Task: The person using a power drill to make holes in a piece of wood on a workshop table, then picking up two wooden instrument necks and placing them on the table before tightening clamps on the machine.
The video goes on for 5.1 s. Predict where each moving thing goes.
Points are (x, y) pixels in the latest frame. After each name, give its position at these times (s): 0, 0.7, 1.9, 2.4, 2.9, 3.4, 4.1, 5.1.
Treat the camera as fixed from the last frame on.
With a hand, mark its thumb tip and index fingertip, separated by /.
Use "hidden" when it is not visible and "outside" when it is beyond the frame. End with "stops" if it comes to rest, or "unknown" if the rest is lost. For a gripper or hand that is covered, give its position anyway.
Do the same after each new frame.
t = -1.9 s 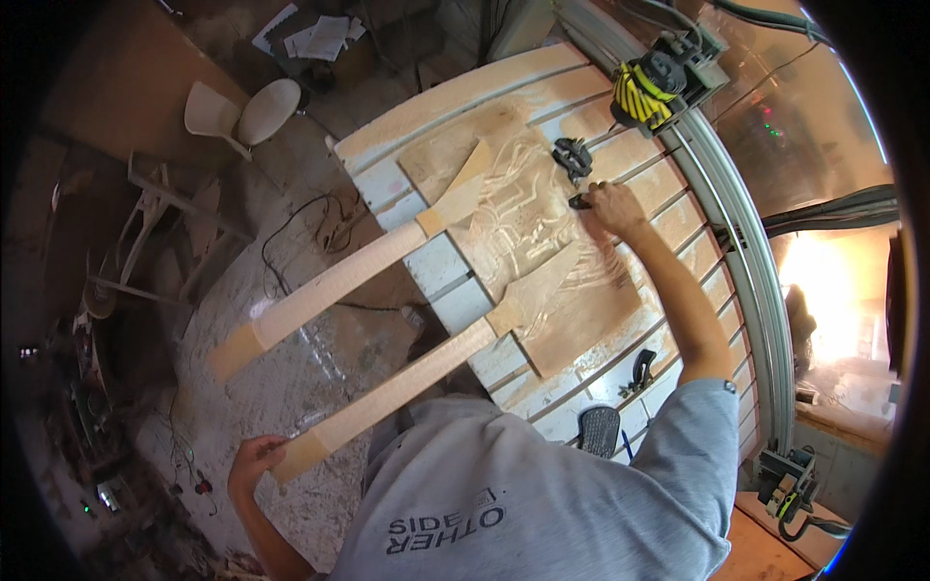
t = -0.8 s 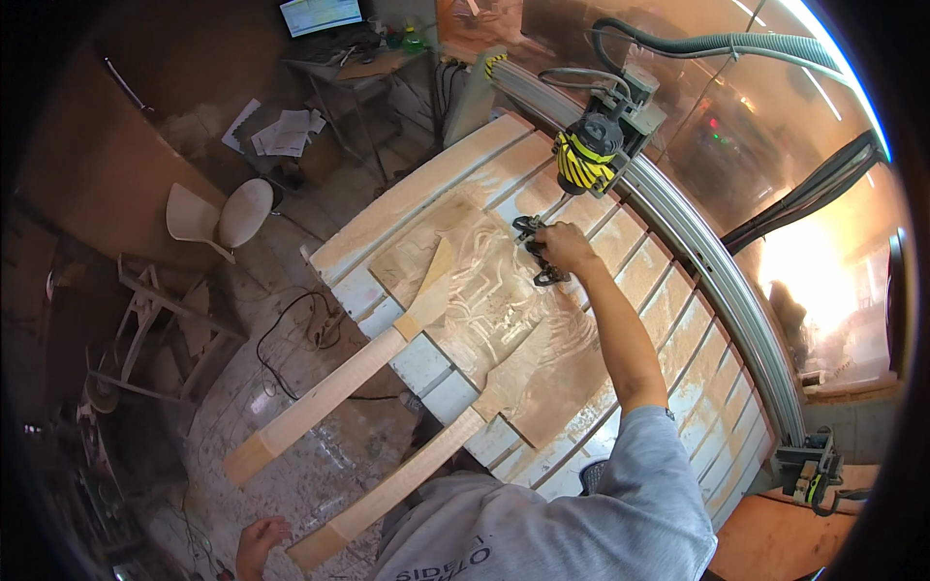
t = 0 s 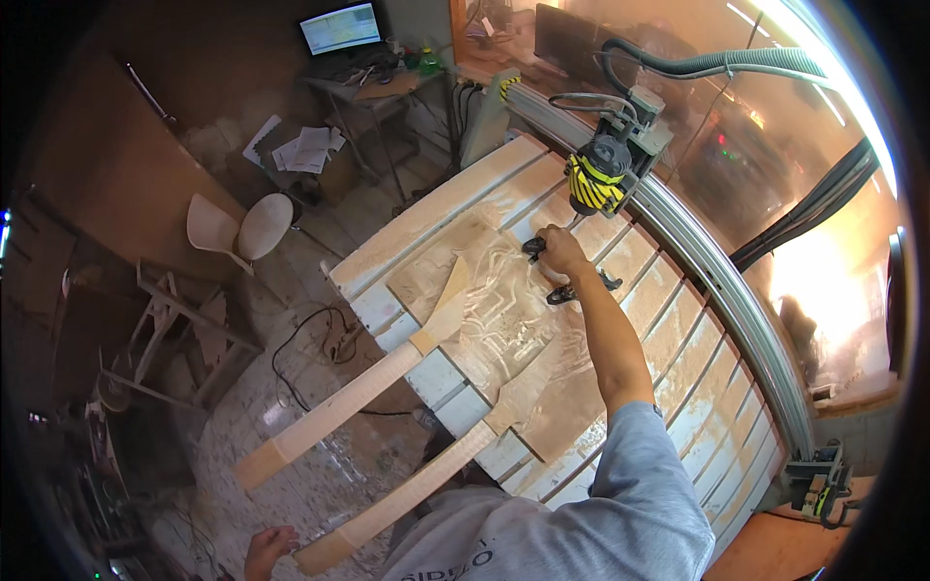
left hand: (283, 529)/(288, 530) (284, 520)/(289, 521) (287, 527)/(293, 527) (287, 523)/(291, 522) (285, 519)/(291, 519) (284, 524)/(289, 524) (285, 536)/(292, 537) (298, 541)/(305, 541)

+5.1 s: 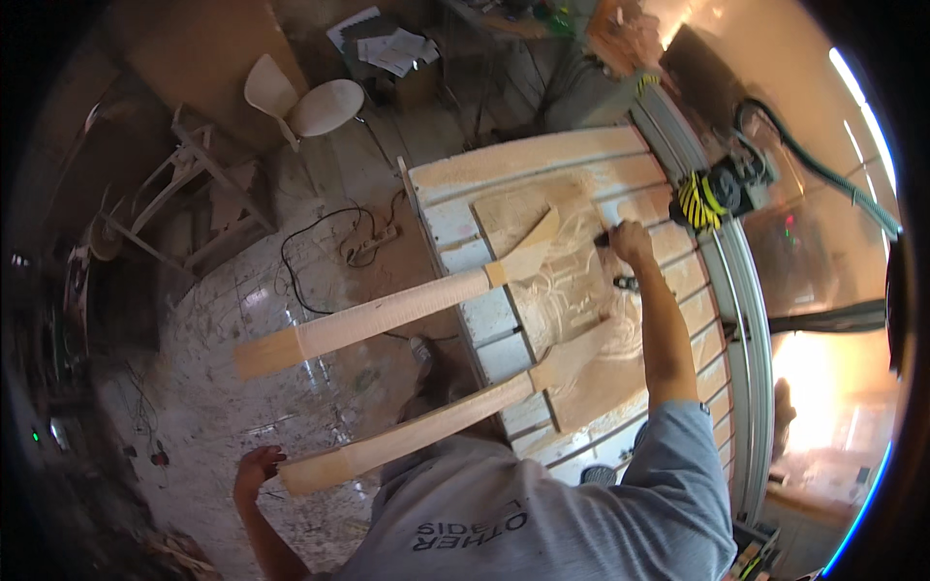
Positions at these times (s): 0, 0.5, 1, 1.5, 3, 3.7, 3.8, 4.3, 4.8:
black hold-down clamp: hidden hidden hidden hidden (505, 431) (522, 421) (524, 422) (519, 422) (532, 418)
left hand: (273, 449)/(279, 451) (286, 462)/(292, 456) (296, 453)/(300, 452) (301, 466)/(304, 463) (498, 443)/(498, 439) (509, 419)/(510, 411) (511, 418)/(512, 411) (514, 426)/(521, 411) (527, 424)/(532, 409)
right hand: (611, 225)/(620, 230) (616, 226)/(622, 231) (653, 263)/(656, 277) (655, 286)/(660, 271) (506, 441)/(513, 425) (527, 431)/(535, 425) (525, 430)/(534, 424) (529, 432)/(535, 430) (542, 432)/(547, 421)

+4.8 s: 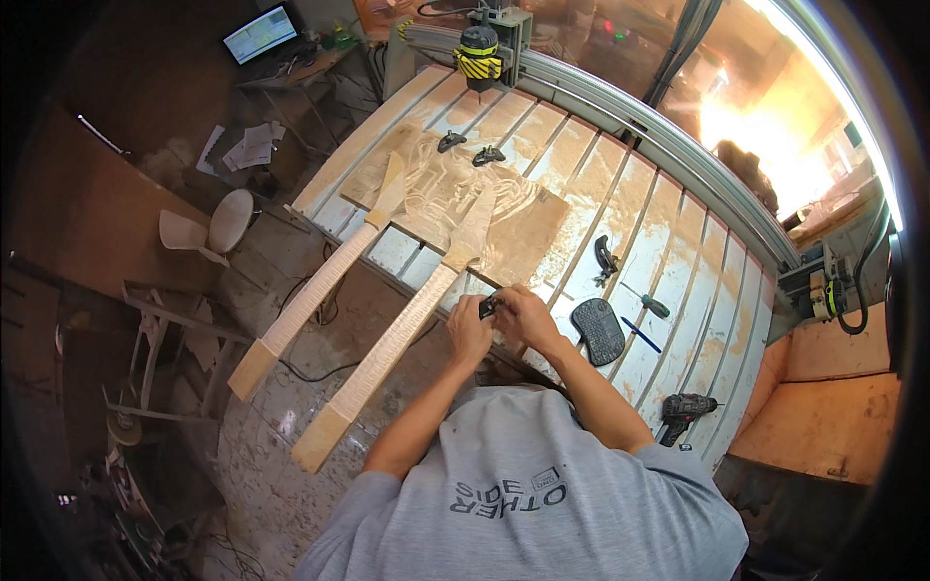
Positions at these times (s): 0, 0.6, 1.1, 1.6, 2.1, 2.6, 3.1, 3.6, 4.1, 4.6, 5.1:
left hand: (493, 317)/(485, 301) (500, 315)/(491, 300) (497, 310)/(491, 296) (502, 311)/(494, 297) (507, 311)/(495, 302) (513, 303)/(502, 300) (514, 305)/(504, 299) (516, 304)/(505, 297) (516, 301)/(503, 295) (510, 312)/(497, 297) (512, 313)/(500, 294)
right hand: (503, 310)/(500, 299) (506, 307)/(500, 293) (507, 298)/(504, 293) (502, 283)/(516, 295) (505, 286)/(516, 292) (507, 290)/(519, 293) (507, 291)/(520, 291) (506, 300)/(510, 289) (500, 293)/(515, 297) (502, 305)/(505, 289) (508, 298)/(504, 285)

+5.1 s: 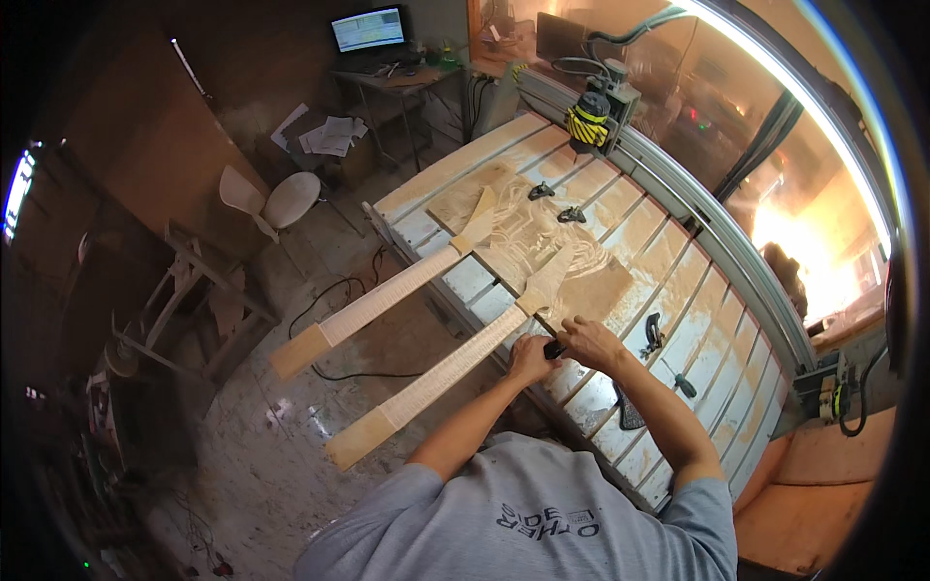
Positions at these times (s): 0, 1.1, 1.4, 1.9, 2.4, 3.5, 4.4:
black hold-down clamp: (554, 349) (562, 354) (557, 359) (542, 375) (536, 381) (540, 363) (553, 354)
left hand: (559, 364)/(552, 344) (564, 364)/(558, 349) (558, 367)/(554, 346) (539, 376)/(538, 355) (546, 375)/(538, 356) (538, 380)/(539, 354) (351, 467)/(350, 468)
right hand: (562, 349)/(561, 337) (562, 338)/(574, 346) (561, 342)/(570, 355) (608, 335)/(612, 336) (569, 362)/(560, 348) (551, 349)/(564, 343) (650, 340)/(657, 333)

